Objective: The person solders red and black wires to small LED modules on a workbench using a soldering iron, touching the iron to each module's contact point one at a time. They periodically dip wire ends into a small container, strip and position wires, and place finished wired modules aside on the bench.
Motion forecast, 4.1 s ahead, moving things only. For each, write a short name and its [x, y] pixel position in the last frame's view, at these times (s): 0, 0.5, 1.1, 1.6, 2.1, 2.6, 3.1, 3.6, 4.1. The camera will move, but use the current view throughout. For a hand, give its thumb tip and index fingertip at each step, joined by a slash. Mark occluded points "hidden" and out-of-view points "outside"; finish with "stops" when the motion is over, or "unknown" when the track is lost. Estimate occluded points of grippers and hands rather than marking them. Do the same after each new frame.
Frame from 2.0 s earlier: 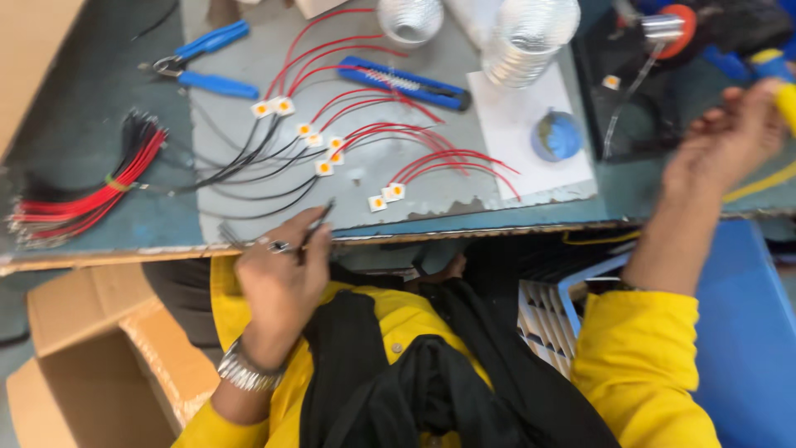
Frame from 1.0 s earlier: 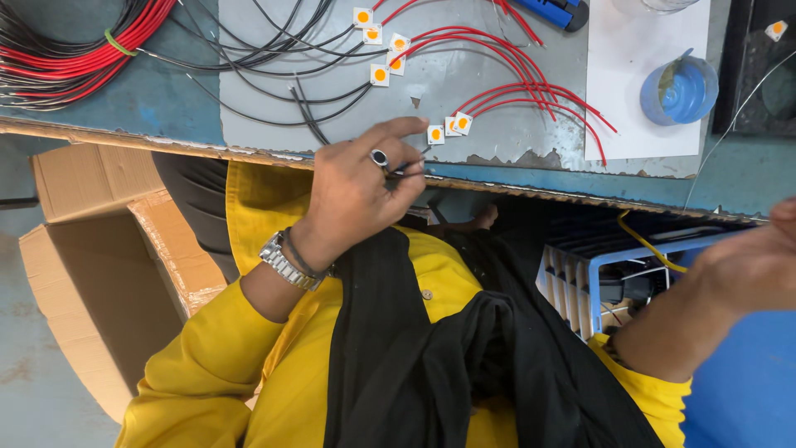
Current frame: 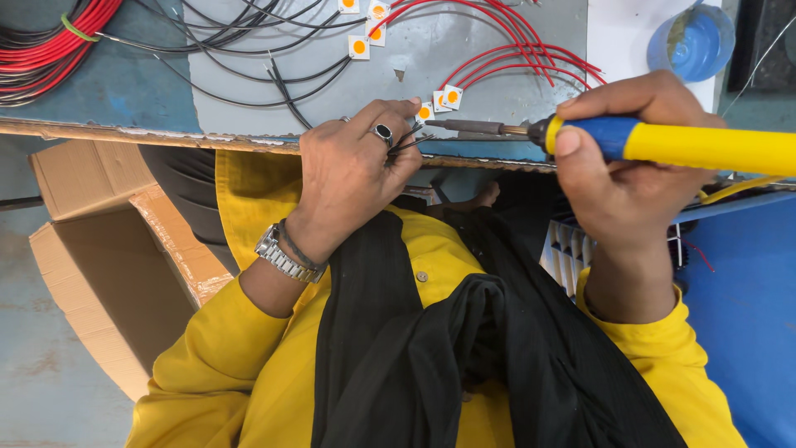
yellow and blue soldering iron: [634, 139] [615, 129] [652, 125] [776, 82] [705, 35] [696, 15] [692, 21] [697, 18] [765, 71]
small bunch of black wires: [306, 123] [304, 121] [307, 120] [299, 120] [276, 110] [279, 109] [280, 110] [280, 110] [293, 102]
white LED module with red wire: [424, 112] [420, 107] [419, 109] [415, 106] [404, 106] [403, 101] [403, 102] [403, 100] [405, 95]
left hand: [408, 137]/[404, 130] [410, 137]/[403, 127] [407, 135]/[414, 115] [403, 135]/[406, 114] [380, 132]/[377, 126] [382, 130]/[381, 125] [381, 131]/[384, 120] [382, 131]/[381, 125] [396, 128]/[399, 110]
right hand: [568, 127]/[583, 117] [549, 121]/[566, 108] [573, 117]/[589, 105] [716, 62]/[724, 61] [655, 22]/[673, 10] outside [637, 4]/outside [643, 3]/outside outside/[771, 67]

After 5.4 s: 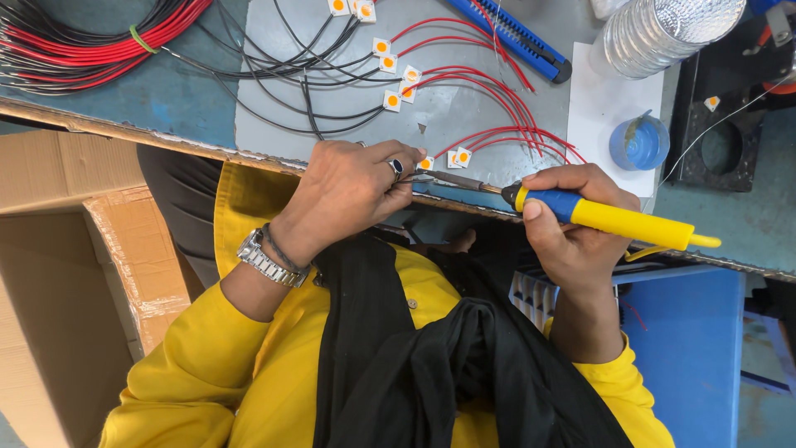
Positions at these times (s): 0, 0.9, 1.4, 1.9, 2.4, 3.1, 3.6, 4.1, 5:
yellow and blue soldering iron: [570, 208] [571, 205] [586, 204] [611, 183] [539, 176] [546, 195] [580, 196] [580, 225] [551, 208]
small bunch of black wires: [317, 133] [318, 136] [320, 137] [316, 136] [305, 120] [320, 163] stops
white LED module with red wire: [425, 163] [425, 164] [425, 165] [422, 156] [412, 120] [418, 127] stops
left hand: [409, 182]/[417, 159] [408, 181]/[412, 164] [409, 180]/[414, 163] [405, 173]/[405, 166] [381, 151]/[390, 136] [403, 191]/[398, 190] [405, 179]/[407, 171] [406, 181]/[404, 181] [409, 183]/[406, 182]
right hand: [532, 198]/[536, 183] [531, 193]/[536, 185] [547, 193]/[553, 184] [588, 187]/[595, 161] [520, 187]/[533, 151] [521, 200]/[537, 165] [558, 200]/[582, 163] [555, 207]/[554, 202] [511, 192]/[516, 188]

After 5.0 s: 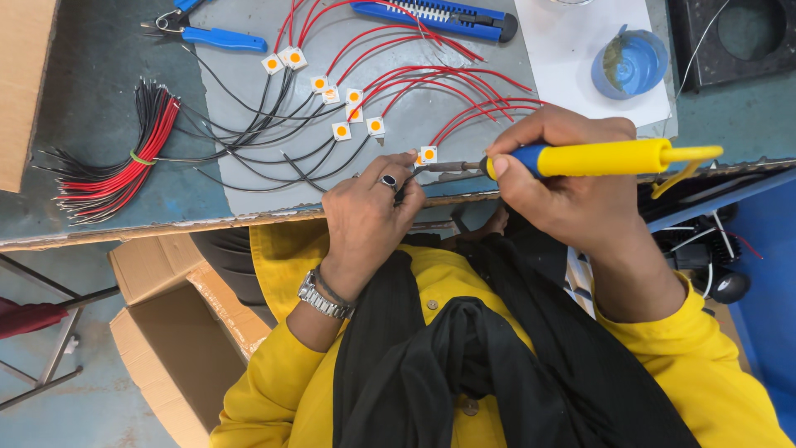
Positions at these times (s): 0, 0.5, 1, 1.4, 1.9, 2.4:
yellow and blue soldering iron: [547, 159] [553, 155] [547, 155] [541, 145] [639, 129] [474, 134]
white LED module with red wire: [419, 159] [419, 165] [417, 164] [418, 163] [419, 167] [396, 156]
left hand: [409, 179]/[403, 180] [411, 180]/[406, 178] [413, 180]/[413, 167] [414, 178]/[413, 172] [417, 177]/[415, 169] [401, 167]/[397, 159]
right hand: [495, 158]/[503, 151] [504, 149]/[513, 147] [499, 152]/[505, 146] [491, 148]/[500, 141] [590, 119]/[590, 105] [467, 160]/[451, 145]

